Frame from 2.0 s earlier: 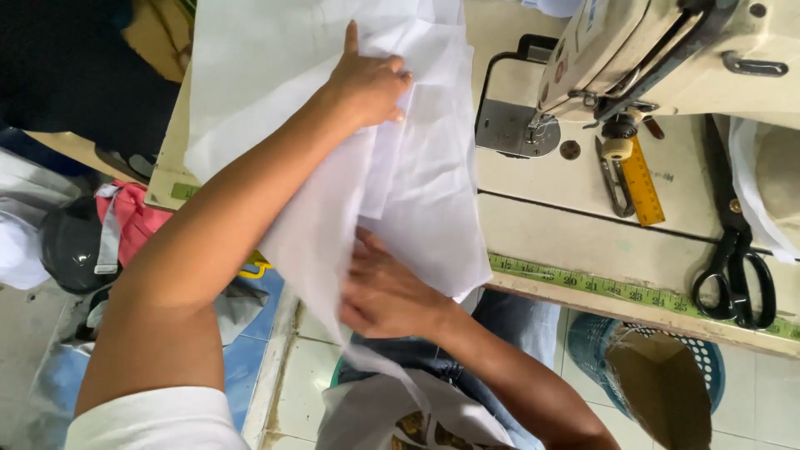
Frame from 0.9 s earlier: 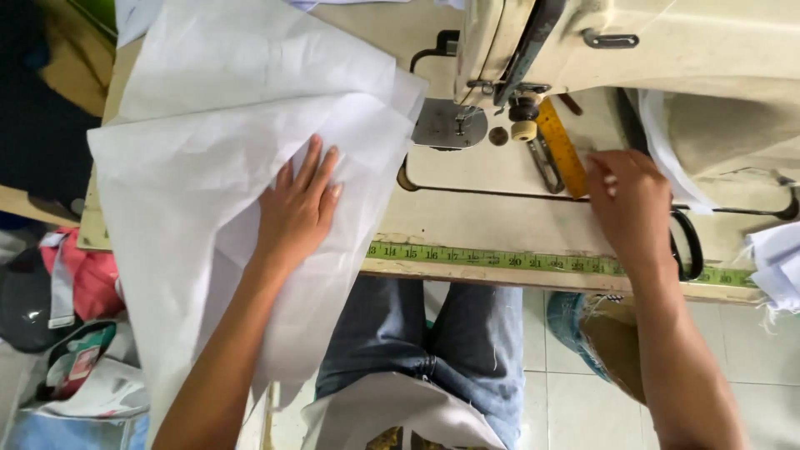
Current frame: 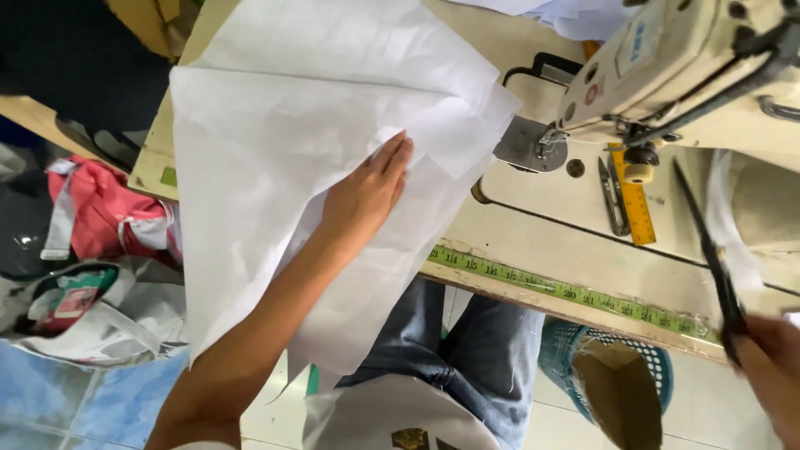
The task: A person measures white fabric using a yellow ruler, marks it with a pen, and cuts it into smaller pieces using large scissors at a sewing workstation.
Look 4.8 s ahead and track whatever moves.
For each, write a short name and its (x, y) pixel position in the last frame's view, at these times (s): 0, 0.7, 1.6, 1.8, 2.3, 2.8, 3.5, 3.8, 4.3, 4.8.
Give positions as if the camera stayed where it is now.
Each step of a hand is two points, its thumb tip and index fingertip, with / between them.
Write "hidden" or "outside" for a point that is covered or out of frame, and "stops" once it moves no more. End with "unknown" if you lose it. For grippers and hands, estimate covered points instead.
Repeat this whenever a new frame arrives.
white fabric: (331, 162) (329, 159) (333, 159) (332, 156) (332, 157) (331, 161) (338, 153) (358, 143) (391, 114) (373, 155)
large black scissors: (719, 265) (497, 254) (486, 202) (486, 203) (487, 203) (497, 222) (597, 255) (626, 264) stops
left hand: (399, 173)/(408, 144) (366, 200)/(408, 170) (363, 205)/(409, 176) (361, 210)/(409, 177) (363, 210)/(407, 176) (395, 157)/(397, 137) (387, 133)/(401, 100) (411, 129)/(405, 93) (395, 132)/(386, 105) (384, 177)/(384, 128)
right hand: (730, 340)/(717, 335) (551, 293)/(525, 306) (527, 248)/(531, 253) (523, 248)/(524, 255) (527, 248)/(531, 251) (532, 266)/(538, 275) (649, 321)/(650, 285) (682, 331)/(675, 291) (474, 315)/(454, 266) (497, 306)/(468, 289)

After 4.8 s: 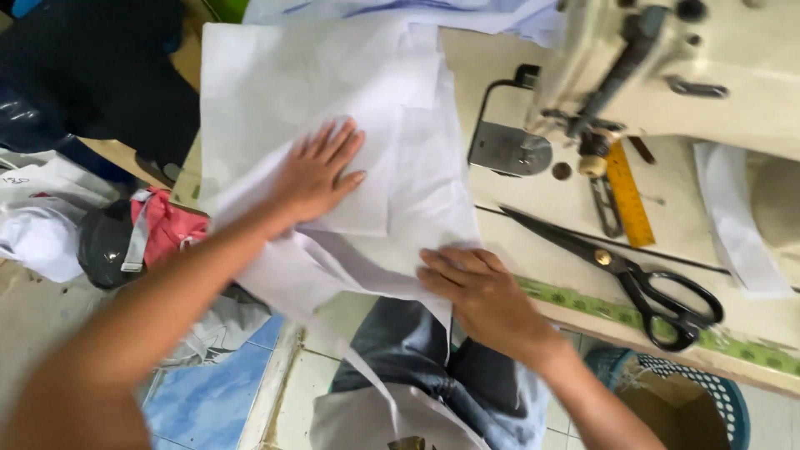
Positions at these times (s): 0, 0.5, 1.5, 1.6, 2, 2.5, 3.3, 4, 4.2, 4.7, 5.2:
white fabric: (338, 156) (333, 148) (360, 153) (352, 158) (345, 188) (349, 175) (330, 189) (325, 195) (327, 197) (336, 195) (334, 190)
yellow ruler: (628, 196) (628, 196) (633, 300) (626, 312) (504, 201) (487, 191) (449, 249) (434, 248) (434, 248) (417, 247) (446, 256)
dark brown marking pen: (641, 149) (641, 149) (641, 149) (641, 149) (641, 149) (572, 193) (457, 264) (451, 268) (451, 268) (361, 221) (314, 251)
left hand: (359, 179)/(361, 137) (358, 146)/(356, 112) (364, 136)/(367, 107) (360, 135)/(369, 106) (357, 182)/(369, 148) (363, 184)/(384, 156) (336, 174)/(352, 149) (346, 228)/(352, 158) (346, 234)/(351, 158) (349, 237)/(355, 167) (349, 233)/(354, 164)
right hand: (450, 291)/(419, 274) (369, 224)/(355, 191) (683, 246)/(689, 253) (678, 261)/(681, 255) (640, 275)/(607, 240) (635, 152)/(635, 164) (468, 260)/(458, 245) (463, 267)/(438, 239) (462, 266)/(439, 238) (339, 229)/(343, 222) (318, 256)/(306, 249)

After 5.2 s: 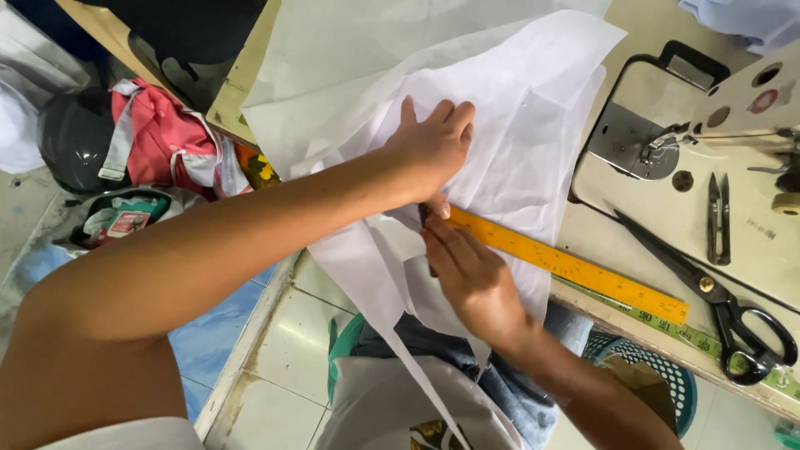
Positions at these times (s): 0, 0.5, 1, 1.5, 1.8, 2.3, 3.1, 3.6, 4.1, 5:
white fabric: (431, 156) (427, 157) (435, 171) (431, 175) (436, 176) (429, 174) (431, 184) (432, 159) (434, 157) (453, 141)
yellow ruler: (559, 262) (553, 261) (597, 241) (598, 248) (602, 251) (600, 250) (596, 255) (642, 237) (582, 213) (574, 240)
dark brown marking pen: (428, 238) (487, 234) (539, 231) (587, 228) (587, 234) (520, 148) (617, 281) (610, 254) (604, 229) (629, 272)
left hand: (441, 211)/(463, 129) (441, 214)/(458, 133) (458, 191)/(466, 162) (465, 221)/(495, 181) (464, 220)/(497, 184) (463, 216)/(495, 179) (466, 223)/(494, 182) (476, 154)/(481, 110) (477, 152)/(487, 107) (505, 138)/(511, 95)
right hand: (434, 246)/(422, 235) (511, 263)/(502, 259) (563, 231)/(582, 217) (560, 237)/(578, 222) (562, 240)/(578, 224) (519, 149)/(524, 135) (605, 281)/(611, 264) (655, 274)/(661, 265) (598, 235)/(596, 193) (593, 255)/(586, 217)

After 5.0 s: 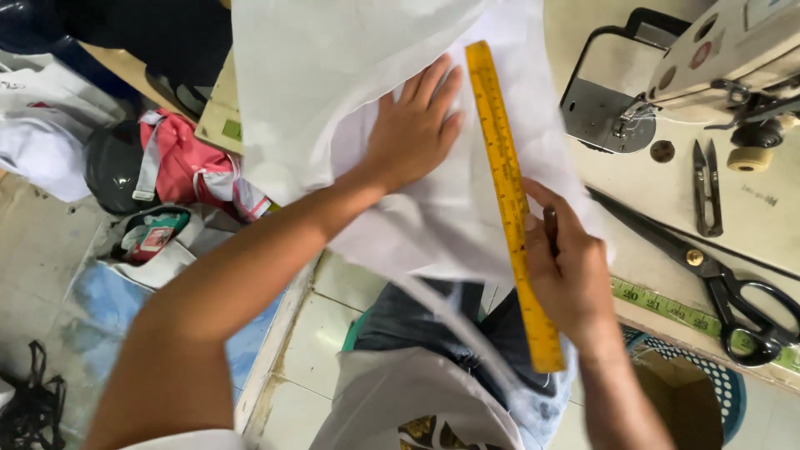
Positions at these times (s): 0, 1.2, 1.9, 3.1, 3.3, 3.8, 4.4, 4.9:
white fabric: (406, 125) (402, 137) (404, 143) (386, 112) stops
yellow ruler: (514, 206) (439, 190) (411, 182) (401, 197) (399, 201) (394, 188) (393, 170) (387, 171)
dark brown marking pen: (551, 229) (467, 205) (434, 202) (484, 30) (485, 34) (487, 32) (483, 36) (481, 37)
left hand: (455, 117)/(457, 74) (426, 84)/(438, 59) (411, 81)/(419, 58) (404, 93)/(409, 103) (415, 96)/(415, 90) (413, 133)/(420, 56) (403, 125)/(421, 52) (398, 132)/(422, 48)
right hand: (530, 219)/(524, 182) (453, 206)/(452, 179) (415, 209)/(420, 173) (470, 60)/(474, 75) (474, 63)/(481, 72) (477, 63)/(480, 67) (479, 54)/(487, 62) (477, 51)/(480, 59)

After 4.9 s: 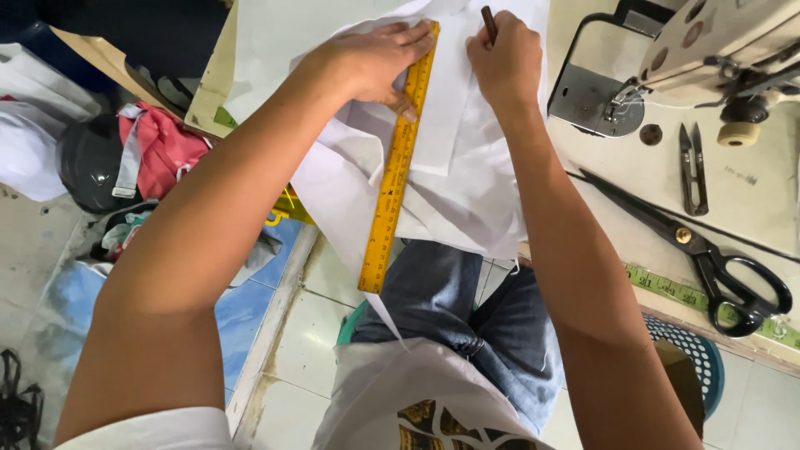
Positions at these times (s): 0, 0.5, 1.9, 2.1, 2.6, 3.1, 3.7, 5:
yellow ruler: (398, 159) (398, 153) (397, 151) (396, 152) (394, 151) (397, 151) (394, 155) (466, 160)
dark brown marking pen: (489, 25) (488, 26) (456, 143) (456, 146) (459, 147) (459, 146) (466, 23) (451, 158)
left hand: (409, 120)/(432, 36) (410, 117)/(438, 52) (418, 134)/(437, 51) (418, 134)/(437, 51) (415, 138)/(427, 36) (416, 137)/(428, 37) (411, 137)/(429, 36) (426, 77)/(427, 35)
right hand: (484, 39)/(488, 47) (483, 41)/(487, 47) (430, 157)/(450, 108) (431, 156)/(452, 109) (431, 155)/(452, 109) (432, 155)/(453, 109) (458, 15)/(458, 15) (456, 182)/(468, 135)

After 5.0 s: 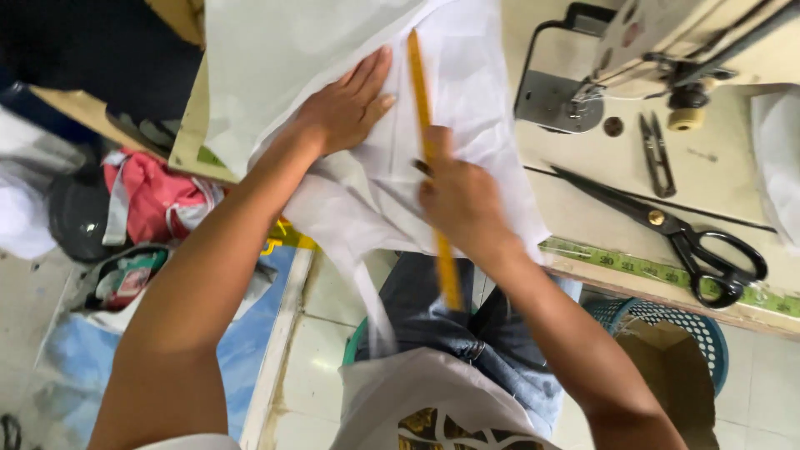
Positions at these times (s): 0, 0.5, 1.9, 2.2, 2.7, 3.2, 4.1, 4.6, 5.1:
white fabric: (369, 119) (393, 87) (389, 97) (364, 109) (393, 114) (393, 112) (387, 114) (394, 117) (396, 115)
large black scissors: (659, 219) (659, 219) (670, 231) (661, 276) (538, 283) (504, 266) (468, 275) (460, 253) (460, 241)
yellow ruler: (432, 169) outside (734, 198) stops
dark brown marking pen: (424, 167) outside (725, 114) (725, 114) (725, 114) (725, 114) (725, 114) hidden hidden
left hand: (388, 96)/(386, 57) (412, 90)/(404, 47) (411, 93)/(401, 57) (393, 104)/(386, 77) (414, 100)/(394, 66) (409, 97)/(398, 76) (409, 97)/(411, 86) (411, 95)/(398, 77) (408, 120)/(397, 99)
right hand: (428, 190)/(433, 145) (799, 254)/outside (777, 304)/(757, 281) (730, 362)/(727, 336) (567, 333)/(568, 375) (532, 330)/(551, 372) (460, 332)/(471, 354) (446, 306)/(457, 322) (446, 296)/(457, 313)

